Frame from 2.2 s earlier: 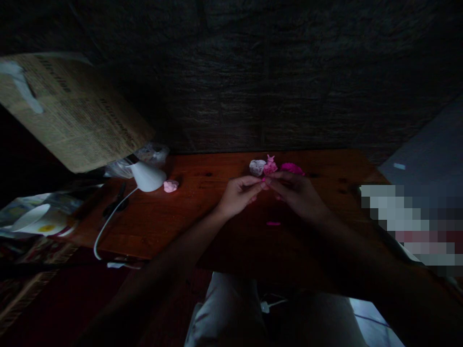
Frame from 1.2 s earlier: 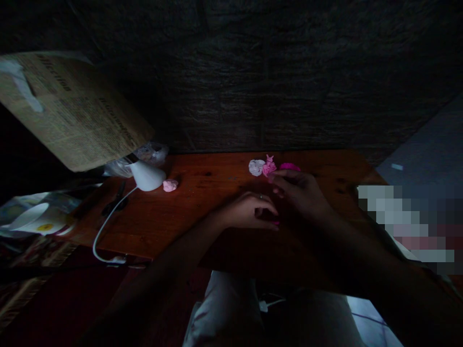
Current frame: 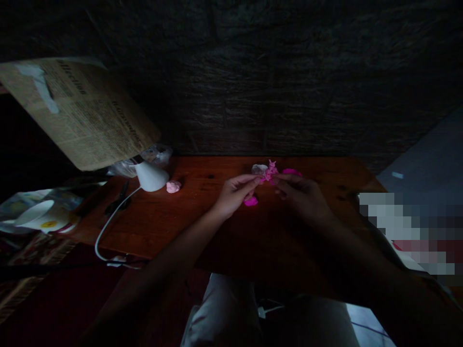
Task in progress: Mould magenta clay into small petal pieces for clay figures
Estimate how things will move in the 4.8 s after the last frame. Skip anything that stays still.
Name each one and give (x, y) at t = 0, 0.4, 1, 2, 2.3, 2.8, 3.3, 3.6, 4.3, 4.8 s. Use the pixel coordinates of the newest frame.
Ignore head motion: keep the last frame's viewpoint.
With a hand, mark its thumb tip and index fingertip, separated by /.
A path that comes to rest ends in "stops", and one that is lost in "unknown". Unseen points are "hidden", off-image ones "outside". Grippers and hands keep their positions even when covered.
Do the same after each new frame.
small rolled magenta clay piece: (273, 180) (269, 183) (268, 182) (267, 183) (268, 182) (270, 184) (269, 184) (269, 184) (270, 186) (269, 189)
left hand: (263, 181)/(264, 178) (264, 184)/(263, 182) (265, 186)/(266, 180) (266, 186)/(265, 186) (267, 186)/(266, 187) (268, 189)/(268, 185) (270, 191)/(270, 187) (269, 189)/(269, 187) (272, 188)/(273, 192) (272, 189)/(273, 200)
right hand: (272, 181)/(270, 178) (268, 184)/(268, 182) (268, 186)/(267, 181) (265, 188)/(265, 180) (266, 189)/(265, 183) (267, 187)/(266, 183) (267, 187)/(266, 184) (268, 185)/(266, 182) (269, 187)/(269, 183) (269, 188)/(270, 188)

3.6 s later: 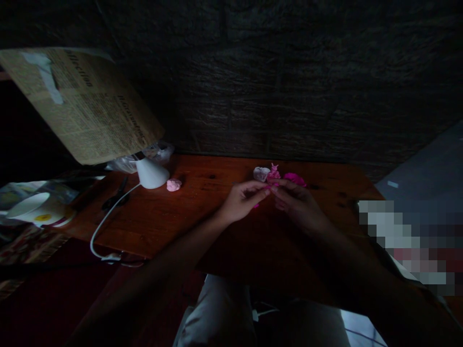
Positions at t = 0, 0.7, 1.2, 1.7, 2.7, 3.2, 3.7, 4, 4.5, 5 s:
small rolled magenta clay piece: (273, 188) (273, 190) (273, 193) (274, 203) (272, 214) stops
flattened magenta clay lump: (256, 206) hidden hidden (251, 202) (262, 196) (269, 190) (251, 181) (266, 188) (265, 192) (255, 183)
left hand: (272, 193)/(271, 190) (275, 192)/(275, 195) (275, 193)/(275, 204) (255, 206)/(256, 196) (266, 202)/(269, 193) (269, 191)/(270, 185) (255, 178)/(254, 176) (267, 191)/(266, 183) (268, 198)/(268, 190) (260, 179)/(253, 179)
right hand: (272, 188)/(269, 185) (273, 190)/(272, 186) (274, 192)/(273, 191) (270, 207)/(272, 206) (269, 201)/(265, 196) (275, 193)/(275, 188) (276, 191)/(275, 183) (270, 195)/(268, 188) (270, 195)/(266, 193) (277, 191)/(273, 189)

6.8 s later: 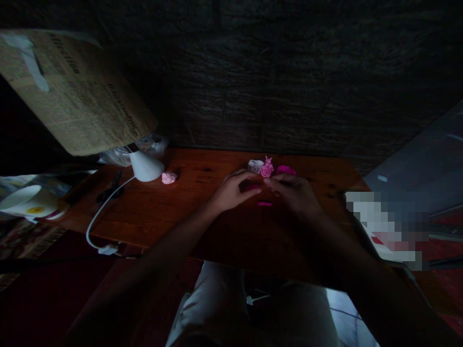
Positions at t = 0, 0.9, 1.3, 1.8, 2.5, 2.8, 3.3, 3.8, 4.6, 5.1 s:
left hand: (261, 193)/(261, 180) (262, 186)/(262, 186) (264, 188)/(263, 185) (263, 191)/(265, 182) (265, 189)/(263, 180) (264, 190)/(264, 182) (267, 194)/(266, 181) (262, 181)/(263, 182) stops

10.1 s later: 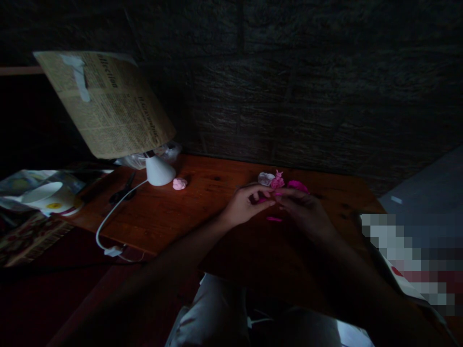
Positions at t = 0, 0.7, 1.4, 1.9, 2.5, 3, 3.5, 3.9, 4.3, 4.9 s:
left hand: (275, 204)/(273, 197) (274, 204)/(274, 194) (278, 204)/(277, 196) (278, 199)/(276, 197) (276, 198)/(272, 200) (278, 203)/(277, 201) (275, 196)/(273, 201) stops
right hand: (276, 198)/(275, 192) (280, 197)/(281, 190) (275, 199)/(275, 191) (277, 195)/(277, 188) (274, 196)/(271, 195) (275, 196)/(274, 198) (275, 196)/(272, 198) (276, 195)/(274, 201) (277, 194)/(273, 198) (278, 193)/(278, 196)

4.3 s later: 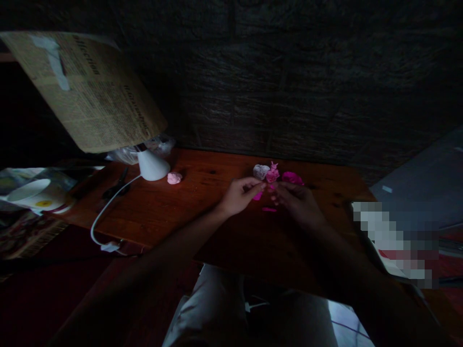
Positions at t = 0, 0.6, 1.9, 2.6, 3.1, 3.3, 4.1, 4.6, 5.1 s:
right hand: (271, 184)/(268, 189) (273, 184)/(273, 187) (270, 187)/(270, 190) (274, 191)/(266, 185) (265, 192)/(264, 188) (266, 191)/(265, 188) (268, 190)/(265, 184) stops

